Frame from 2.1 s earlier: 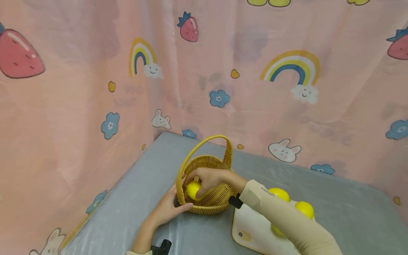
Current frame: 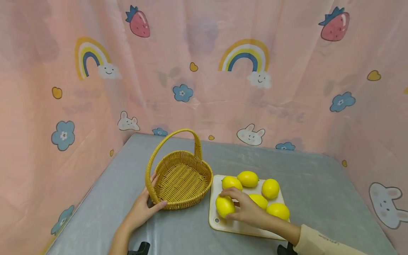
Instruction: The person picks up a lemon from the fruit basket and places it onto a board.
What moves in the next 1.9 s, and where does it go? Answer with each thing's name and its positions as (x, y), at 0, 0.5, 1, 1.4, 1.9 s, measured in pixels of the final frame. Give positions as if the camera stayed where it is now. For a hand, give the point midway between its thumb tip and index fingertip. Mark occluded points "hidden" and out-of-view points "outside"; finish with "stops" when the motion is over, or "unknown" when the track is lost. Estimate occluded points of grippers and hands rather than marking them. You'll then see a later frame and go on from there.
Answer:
right hand: (227, 205) (227, 205) (228, 205) (229, 204) (251, 177)

